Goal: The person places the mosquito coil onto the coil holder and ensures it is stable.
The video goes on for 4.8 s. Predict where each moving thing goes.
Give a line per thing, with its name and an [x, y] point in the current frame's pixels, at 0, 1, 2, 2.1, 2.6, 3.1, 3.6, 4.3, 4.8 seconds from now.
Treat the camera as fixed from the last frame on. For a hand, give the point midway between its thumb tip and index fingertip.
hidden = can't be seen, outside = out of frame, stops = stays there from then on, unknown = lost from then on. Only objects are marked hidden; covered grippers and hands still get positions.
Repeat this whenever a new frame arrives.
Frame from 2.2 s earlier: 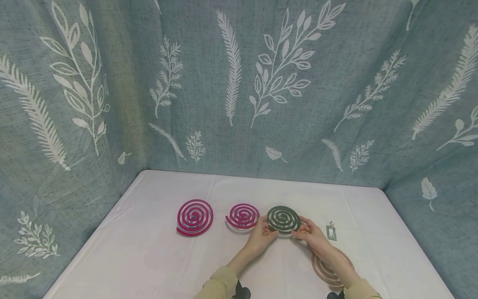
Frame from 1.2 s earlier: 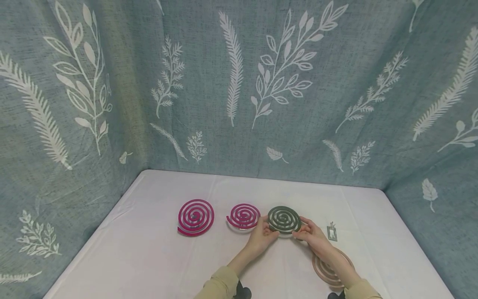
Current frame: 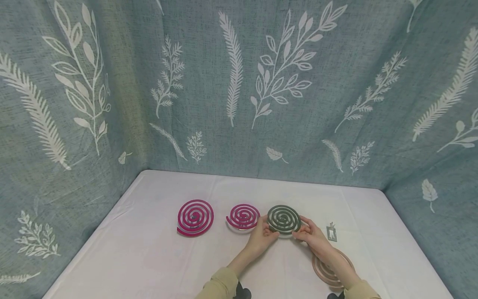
left hand: [263, 221] [262, 222] [262, 225] [262, 226] [265, 230] [290, 247] [303, 256] [305, 257] [303, 251]
right hand: [284, 222] [286, 220] [290, 225] [291, 225] [306, 235] [324, 247] [337, 259] [333, 262] [332, 262]

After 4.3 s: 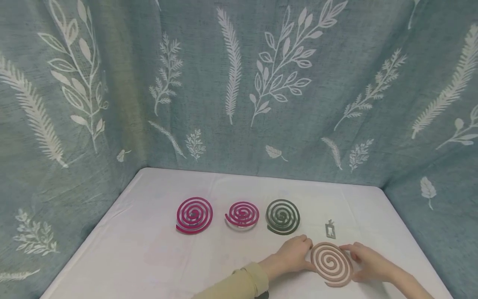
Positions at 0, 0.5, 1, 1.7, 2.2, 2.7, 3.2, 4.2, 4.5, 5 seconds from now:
tan mosquito coil: [332, 263] [329, 260] [328, 259] [327, 258] [329, 237] [333, 229] [333, 226] [332, 221] stops
left hand: [303, 254] [301, 249] [302, 249] [301, 246] [300, 229] [304, 225] [306, 228] [307, 220] stops
right hand: [331, 260] [330, 260] [328, 260] [328, 257] [334, 236] [336, 231] [337, 228] [335, 223] stops

